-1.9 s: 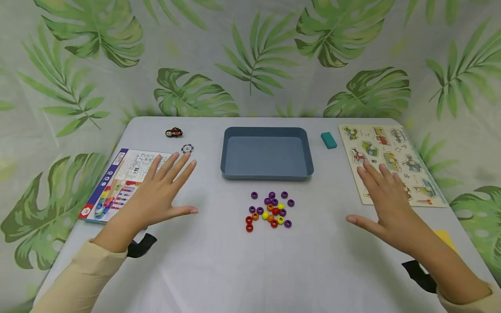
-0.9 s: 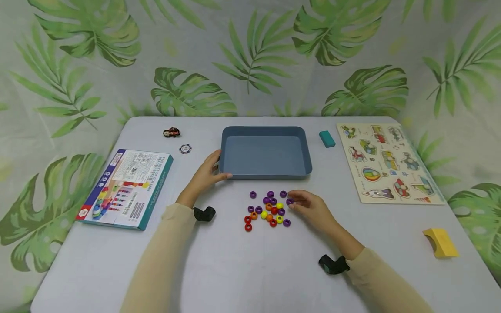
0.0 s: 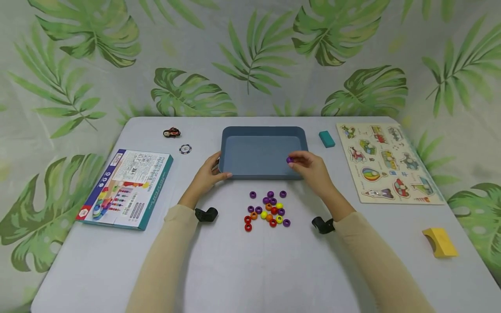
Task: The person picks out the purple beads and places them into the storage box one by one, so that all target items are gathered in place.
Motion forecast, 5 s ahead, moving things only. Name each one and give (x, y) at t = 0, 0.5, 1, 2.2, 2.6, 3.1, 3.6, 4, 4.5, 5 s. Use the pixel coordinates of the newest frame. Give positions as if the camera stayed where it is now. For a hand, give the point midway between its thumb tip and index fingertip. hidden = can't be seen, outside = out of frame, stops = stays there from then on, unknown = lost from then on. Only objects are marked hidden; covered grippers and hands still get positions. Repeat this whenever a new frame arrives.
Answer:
purple bead: (290, 160) (280, 155) stops
purple bead: (283, 194) (283, 194) (283, 194) (286, 194) (288, 178) (288, 154) stops
right hand: (291, 161) (282, 155) (282, 154) (287, 194) (289, 179) (288, 153) (287, 156) (281, 155) (272, 190) (272, 192)

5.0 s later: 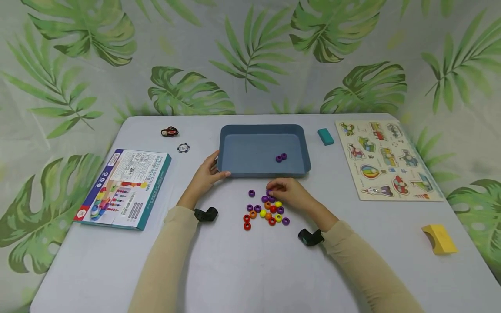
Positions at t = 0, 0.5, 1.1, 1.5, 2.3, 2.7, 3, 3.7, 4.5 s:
purple bead: (269, 192) (274, 174) (274, 160) (275, 167) (295, 172) stops
purple bead: (251, 193) (251, 193) (251, 193) (251, 193) (251, 193) (251, 193) (257, 178) (274, 160) hidden
right hand: (271, 190) (276, 172) (276, 158) (276, 157) (254, 189) (253, 193) (260, 177) (277, 158) (266, 165)

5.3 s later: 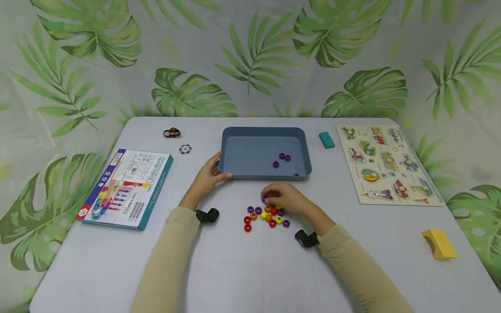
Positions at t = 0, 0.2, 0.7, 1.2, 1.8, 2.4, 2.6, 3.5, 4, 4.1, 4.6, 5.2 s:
purple bead: (265, 198) (265, 186) (272, 157) stops
purple bead: (273, 202) (273, 202) (273, 202) (273, 202) (273, 202) (273, 202) (272, 199) (282, 159) stops
right hand: (267, 197) (267, 186) (275, 158) (277, 158) (276, 174) (274, 201) (274, 197) (284, 158) (282, 160) (281, 166) (283, 207) (284, 212)

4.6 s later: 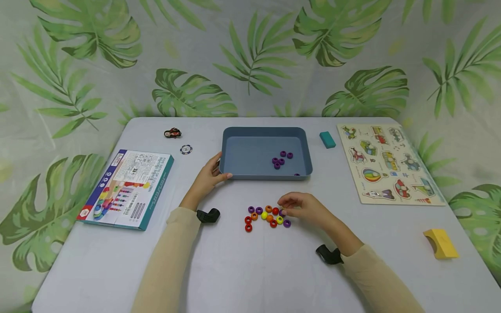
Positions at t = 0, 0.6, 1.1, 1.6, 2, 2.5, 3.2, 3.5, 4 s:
purple bead: (283, 213) (283, 213) (287, 166) (288, 157) stops
purple bead: (287, 223) (287, 223) (287, 223) (287, 223) (287, 223) (287, 223) (287, 223) (287, 185) (285, 158)
right hand: (283, 207) (285, 212) (290, 167) (289, 157) (288, 156) (287, 189) (287, 221) (288, 186) (286, 161)

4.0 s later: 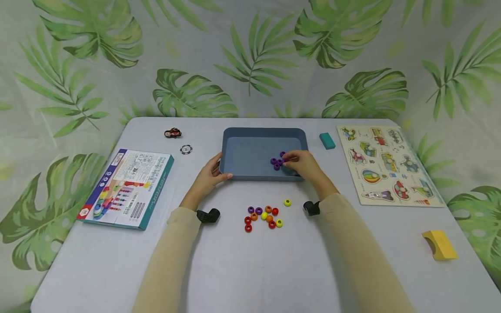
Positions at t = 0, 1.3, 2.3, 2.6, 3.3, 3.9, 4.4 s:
purple bead: (285, 159) (287, 175) stops
purple bead: (258, 210) (258, 210) (272, 168) (282, 160) (282, 163) stops
right hand: (286, 161) (261, 204) (275, 169) (286, 161) (282, 161) (252, 200) (252, 209)

